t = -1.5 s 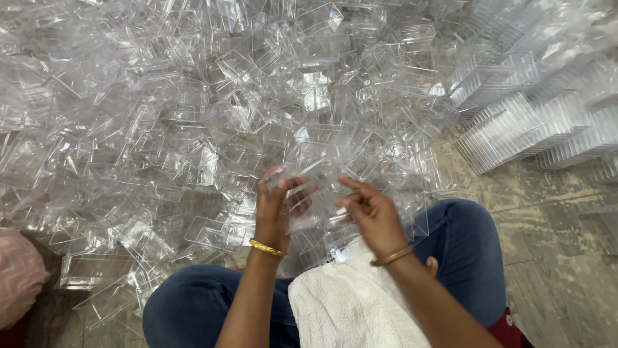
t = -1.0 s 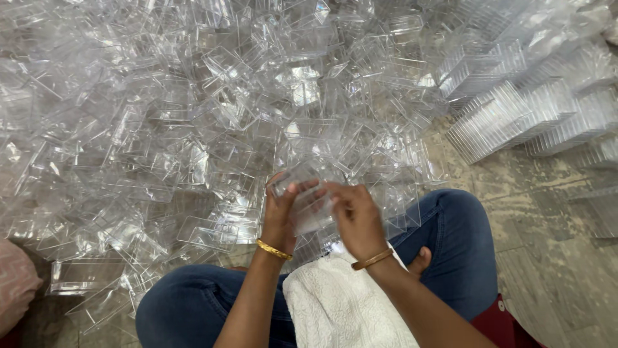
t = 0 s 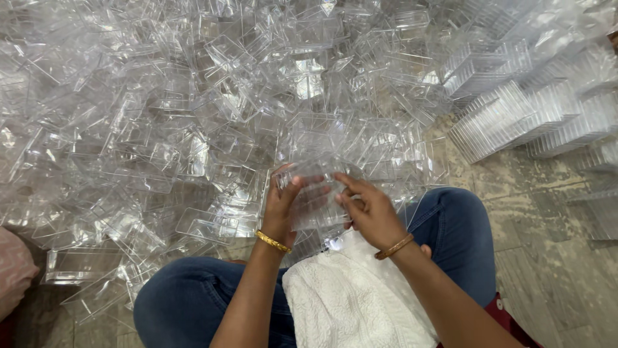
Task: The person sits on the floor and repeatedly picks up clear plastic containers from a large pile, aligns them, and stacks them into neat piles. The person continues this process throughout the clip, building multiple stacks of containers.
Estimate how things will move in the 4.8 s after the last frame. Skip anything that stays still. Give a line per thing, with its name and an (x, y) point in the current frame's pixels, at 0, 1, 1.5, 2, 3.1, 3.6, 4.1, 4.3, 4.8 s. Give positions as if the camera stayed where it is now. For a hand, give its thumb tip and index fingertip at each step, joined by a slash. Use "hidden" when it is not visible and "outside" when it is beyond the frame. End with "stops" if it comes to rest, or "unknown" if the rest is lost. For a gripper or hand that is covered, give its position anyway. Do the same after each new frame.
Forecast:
stack of clear plastic containers: (309, 196) (302, 177) (301, 180) (315, 186) (304, 175) (307, 174) (325, 172) (346, 171) (337, 166)
left hand: (300, 180)/(295, 165) (285, 169)/(274, 165) (281, 169)/(278, 163) (293, 175)/(287, 163) (284, 166)/(272, 160) (281, 168)/(278, 162) (281, 169)/(276, 145) (312, 195)/(306, 150) (306, 177)/(287, 150)
right hand: (339, 199)/(335, 174) (355, 186)/(358, 180) (369, 168)/(356, 151) (347, 169)/(342, 164) (372, 163)/(369, 149) (408, 165)/(402, 158) (387, 184)/(378, 175) (403, 163)/(400, 150) (397, 165)/(393, 135)

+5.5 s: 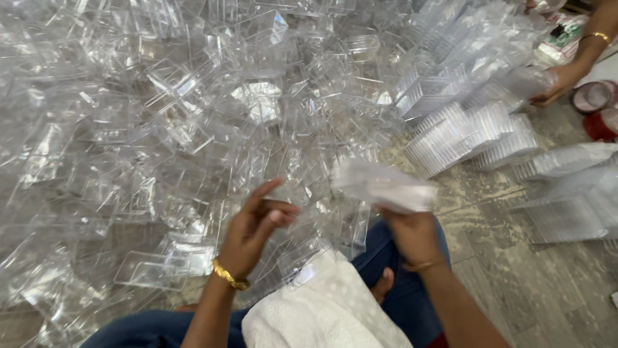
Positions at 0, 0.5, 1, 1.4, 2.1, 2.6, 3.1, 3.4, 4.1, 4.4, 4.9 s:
stack of clear plastic containers: (384, 186) (434, 155) (472, 120) (478, 128) stops
stack of clear plastic containers: hidden hidden hidden hidden (543, 190) (587, 211) stops
left hand: (272, 210)/(273, 183) (232, 222)/(236, 211) (216, 249)/(220, 240) (195, 241)/(194, 233) (250, 188)/(238, 156) (301, 222)/(297, 193) (324, 283)/(320, 262) (326, 286)/(325, 265) (421, 305)/(445, 282) (407, 321)/(424, 290) (449, 284)/(465, 263)
right hand: (381, 204)/(396, 179) (414, 179)/(446, 169) (449, 154)/(492, 145) (486, 186)/(522, 178) (499, 211)/(563, 216) (590, 246)/outside outside outside outside outside outside

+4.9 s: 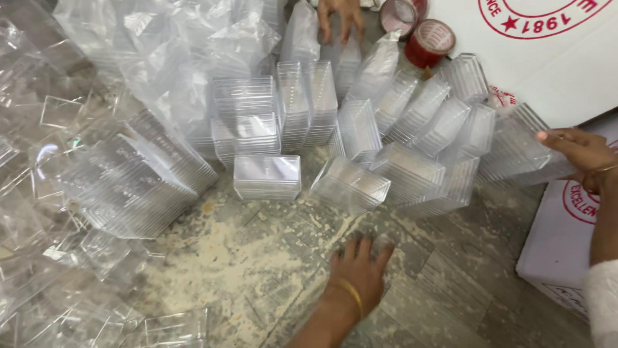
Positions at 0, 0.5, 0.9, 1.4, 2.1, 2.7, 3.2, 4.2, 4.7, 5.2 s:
stack of clear plastic containers: (351, 186) (341, 178) (306, 158) (292, 159) (292, 159) (292, 159) (292, 159) (292, 159) hidden hidden
stack of clear plastic containers: (442, 189) (442, 189) (442, 189) (442, 189) (379, 183) (369, 182) stops
tall stack of clear plastic containers: (521, 147) (443, 139) (405, 144) (354, 168) (354, 168) (354, 168) hidden hidden hidden hidden
left hand: (379, 284)/(385, 248) (375, 241)/(397, 193) (334, 218)/(345, 170) (330, 230)/(315, 180) (376, 199)/(351, 150) (124, 272)/(120, 245) outside outside outside/(132, 341) outside
right hand: (528, 128)/(533, 132) (468, 136)/(476, 126) (418, 137)/(428, 126) (457, 137)/(449, 141) (430, 139)/(383, 122) (211, 240)/(214, 209) (217, 322)/(189, 266) outside outside outside

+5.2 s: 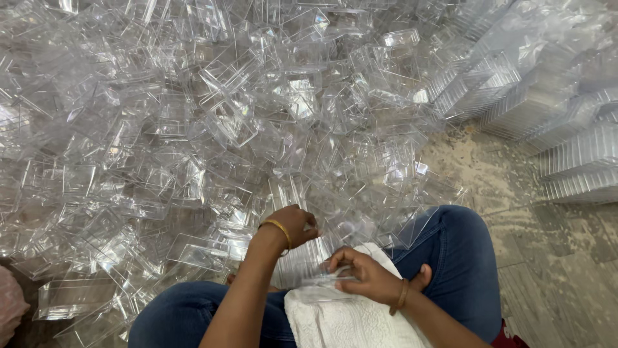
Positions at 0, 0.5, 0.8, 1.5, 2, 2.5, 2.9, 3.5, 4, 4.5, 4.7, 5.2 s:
stack of clear plastic containers: hidden hidden hidden hidden hidden (294, 164) (311, 190) (308, 184) (320, 196) (291, 183) (307, 189) (314, 187)
left hand: (315, 232)/(310, 223) (322, 242)/(318, 221) (316, 237)/(317, 221) (303, 228)/(318, 217) (326, 182)/(322, 163) (304, 160)/(289, 152) (310, 167)/(301, 166) (312, 169)/(300, 163) (323, 184)/(305, 173) (289, 169)/(273, 157) (306, 174)/(289, 160) (312, 174)/(294, 164)
right hand: (337, 285)/(336, 267) (368, 232)/(375, 217) (346, 261)/(348, 236) (330, 261)/(326, 237) (373, 182)/(372, 177) (356, 173)/(356, 160) (371, 181)/(374, 155) (386, 187)/(378, 166) (367, 184)/(359, 170) (328, 168)/(345, 128) (361, 165)/(380, 136) (348, 183)/(339, 187)

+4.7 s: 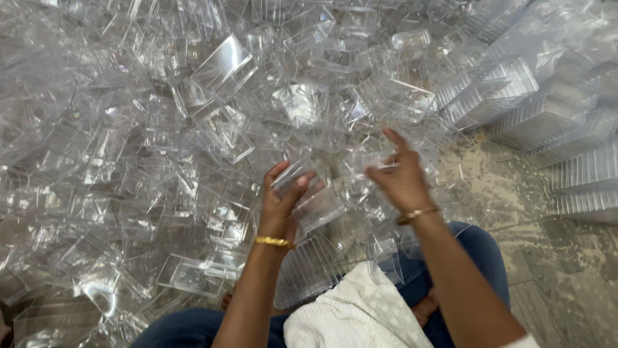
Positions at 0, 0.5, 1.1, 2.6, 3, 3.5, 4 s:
stack of clear plastic containers: (307, 195) (314, 193) (307, 192) (312, 185) (318, 187) stops
left hand: (306, 181)/(288, 164) (312, 180)/(294, 167) (269, 166)/(277, 166) (276, 160)/(284, 164) (281, 164)/(279, 170) stops
right hand: (363, 170)/(383, 140) (350, 191)/(340, 193) (331, 153)/(338, 143) (352, 223)/(337, 202) (366, 157)/(369, 166) (365, 167)/(359, 168) (356, 189)/(346, 177)

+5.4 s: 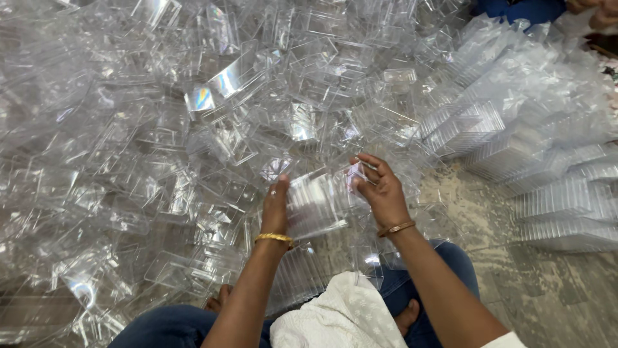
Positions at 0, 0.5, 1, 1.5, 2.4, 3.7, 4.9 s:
stack of clear plastic containers: (315, 204) (316, 222) (317, 225) (332, 247) (294, 184) (343, 207) (316, 250)
stack of clear plastic containers: (295, 277) (295, 277) (295, 277) (295, 277) (283, 278) (281, 289) (281, 289)
left hand: (281, 176)/(275, 180) (286, 193)/(287, 203) (286, 197)/(288, 210) (330, 229)/(328, 204) (266, 170)/(267, 145) (324, 207)/(312, 185) (330, 210)/(322, 191)
right hand: (358, 180)/(365, 156) (353, 204)/(353, 180) (358, 205)/(359, 181) (368, 215)/(358, 195) (313, 268)/(323, 235) (370, 223)/(362, 225) (350, 239)/(341, 258)

